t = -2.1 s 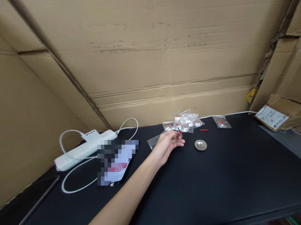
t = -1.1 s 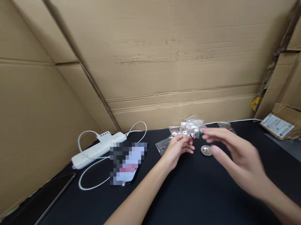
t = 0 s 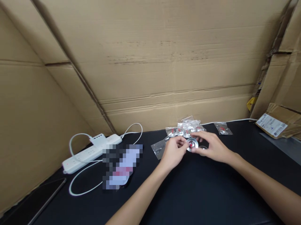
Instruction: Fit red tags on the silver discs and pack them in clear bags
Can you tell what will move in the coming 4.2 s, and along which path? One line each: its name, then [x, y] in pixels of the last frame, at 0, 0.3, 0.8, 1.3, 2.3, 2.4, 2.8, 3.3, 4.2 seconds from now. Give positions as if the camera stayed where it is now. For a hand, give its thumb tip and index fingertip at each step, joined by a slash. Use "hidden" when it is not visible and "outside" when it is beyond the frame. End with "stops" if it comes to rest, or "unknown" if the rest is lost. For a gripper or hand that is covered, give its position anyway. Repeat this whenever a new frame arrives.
silver disc with red tag: [192, 145] [186, 147] [188, 149] [189, 151] hidden hidden hidden hidden hidden
silver disc: [203, 149] [203, 149] [203, 149] [203, 149] [203, 156] [202, 156] [192, 144] [193, 141] [194, 142]
red tag: hidden [204, 136] [203, 141] [201, 148] [203, 147] [202, 146] [199, 140] [195, 141] [200, 140]
left hand: [189, 143]/[189, 146] [184, 145]/[184, 148] [184, 145]/[184, 148] [194, 148]/[194, 149] [205, 162]/[203, 154] [202, 158]/[202, 153] [193, 142]/[189, 143] [197, 141]/[195, 139] [197, 144]/[194, 141]
right hand: [194, 146]/[191, 135] [208, 135]/[206, 133] [205, 140]/[205, 144] [205, 146]/[205, 150] [203, 148]/[201, 150] [203, 147]/[200, 148] [198, 141]/[197, 140] [198, 140]/[195, 142] [197, 142]/[195, 145]

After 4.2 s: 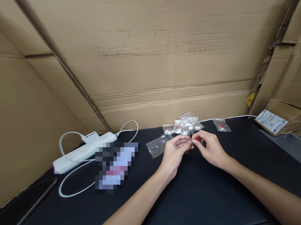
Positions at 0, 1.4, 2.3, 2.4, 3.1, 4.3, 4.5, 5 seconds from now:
silver disc with red tag: hidden [185, 151] [185, 148] [185, 149] [188, 146] [187, 138] stops
silver disc: [190, 141] [190, 137] [198, 133] [198, 133] [188, 146] [188, 137] stops
red tag: [197, 139] [190, 139] [197, 133] [197, 133] [189, 146] hidden hidden [187, 141]
left hand: [194, 143]/[191, 139] [190, 139]/[188, 138] [186, 147]/[186, 147] [186, 147]/[186, 147] [187, 139]/[191, 144] [186, 134]/[189, 134] [186, 134]/[190, 136] [185, 132]/[190, 134]
right hand: [194, 140]/[192, 144] [190, 146]/[193, 135] [197, 133]/[198, 133] [197, 133]/[199, 133] [193, 143]/[186, 137] [191, 143]/[187, 135] [191, 144]/[187, 136] [190, 145]/[188, 131]

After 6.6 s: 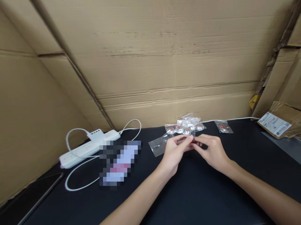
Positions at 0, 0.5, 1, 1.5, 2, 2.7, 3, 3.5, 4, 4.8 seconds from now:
silver disc with red tag: [194, 142] [190, 139] [192, 133] [190, 136] [191, 134] [191, 134] [191, 136] [191, 142] [191, 145] [189, 145]
silver disc: [195, 142] [190, 138] [192, 133] [190, 136] [191, 134] [191, 134] [191, 136] [191, 142] [191, 145] [189, 145]
red tag: hidden [190, 141] [194, 135] [192, 138] [194, 136] [194, 137] [194, 138] [194, 144] [195, 146] [192, 145]
clear zip bag: [158, 146] [158, 146] [170, 142] [173, 147] [182, 149] [185, 139] [188, 141] [190, 146] [193, 148] [191, 144]
left hand: [194, 136]/[194, 137] [188, 132]/[192, 137] [172, 129]/[171, 127] [170, 139]/[171, 140] [181, 137]/[182, 141] [186, 135]/[187, 129] [188, 139]/[189, 134] [192, 144]/[194, 141] [198, 148]/[199, 141] [199, 148]/[197, 150]
right hand: [194, 144]/[190, 143] [193, 141]/[192, 139] [196, 136]/[196, 135] [194, 138]/[194, 137] [196, 137]/[196, 136] [195, 138]/[195, 137] [195, 139]/[195, 139] [195, 145]/[196, 145] [193, 148]/[195, 148] [193, 143]/[191, 144]

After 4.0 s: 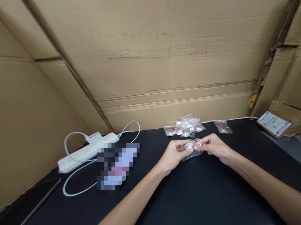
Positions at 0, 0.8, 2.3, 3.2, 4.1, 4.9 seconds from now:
silver disc with red tag: [190, 147] [188, 146] [195, 148] [197, 154] [192, 152] [195, 158]
silver disc: [190, 147] [188, 146] [195, 148] [197, 154] [192, 152] [195, 158]
red tag: [194, 148] [191, 146] [193, 148] [195, 152] [192, 152] [194, 157]
clear zip bag: [191, 150] [190, 146] [194, 150] [195, 151] [192, 150] [194, 157]
left hand: [197, 150]/[198, 142] [198, 149]/[197, 152] [193, 141]/[194, 141] [189, 138]/[189, 134] [189, 139]/[188, 133] [195, 146]/[193, 149]
right hand: [193, 149]/[194, 149] [193, 145]/[191, 146] [195, 137]/[194, 138] [198, 136]/[194, 132] [194, 139]/[195, 135] [192, 145]/[194, 147]

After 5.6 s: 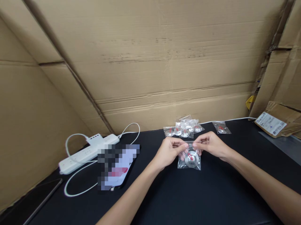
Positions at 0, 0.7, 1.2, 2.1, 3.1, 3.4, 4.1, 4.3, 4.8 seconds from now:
silver disc with red tag: [191, 159] [191, 155] [190, 142] [232, 126] [226, 125] stops
silver disc: [191, 159] [191, 155] [190, 142] [232, 126] [226, 125] stops
red tag: [190, 157] [190, 154] [189, 142] hidden hidden hidden hidden hidden hidden
clear zip bag: [190, 157] [189, 153] [188, 142] [229, 124] [223, 120] [224, 124] stops
clear zip bag: [198, 128] [198, 128] [198, 128] [198, 128] [198, 128] [198, 128] [200, 141] [196, 150] [198, 152]
silver disc with red tag: [198, 129] [198, 129] [198, 129] [198, 129] [198, 129] [198, 129] [203, 142] [198, 151] [200, 153]
left hand: [192, 145]/[190, 152] [185, 144]/[187, 147] [182, 137]/[184, 137] [182, 138]/[182, 141] [183, 140]/[184, 143] [183, 141]/[183, 144] [184, 142]/[184, 146] [188, 148]/[186, 151] [192, 148]/[189, 150]
right hand: [192, 146]/[193, 148] [194, 143]/[192, 142] [191, 145]/[191, 146] [233, 124]/[236, 128] [218, 127]/[221, 123] [203, 132]/[199, 126] [199, 142]/[202, 141] [197, 145]/[196, 142] [198, 139]/[198, 142]

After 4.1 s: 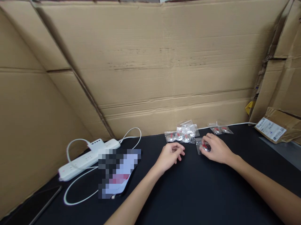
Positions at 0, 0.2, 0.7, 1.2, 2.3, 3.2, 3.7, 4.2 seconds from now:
clear zip bag: [203, 147] [199, 156] [201, 158] [191, 152] [189, 145] [183, 144] [186, 142] [186, 143]
silver disc with red tag: [206, 148] [201, 157] [203, 159] [191, 154] [186, 149] [180, 146] [185, 147] [189, 146]
left hand: [186, 148]/[186, 152] [190, 153]/[188, 156] [194, 154]/[191, 156] [190, 148]/[184, 144] [189, 144]/[185, 140] [185, 140]/[181, 137] [184, 140]/[184, 133] [186, 141]/[185, 134]
right hand: [201, 147]/[204, 146] [199, 150]/[198, 148] [199, 145]/[199, 147] [196, 143]/[196, 138] [201, 135]/[202, 138] [193, 146]/[192, 148] [192, 146]/[189, 147] [192, 148]/[192, 148]

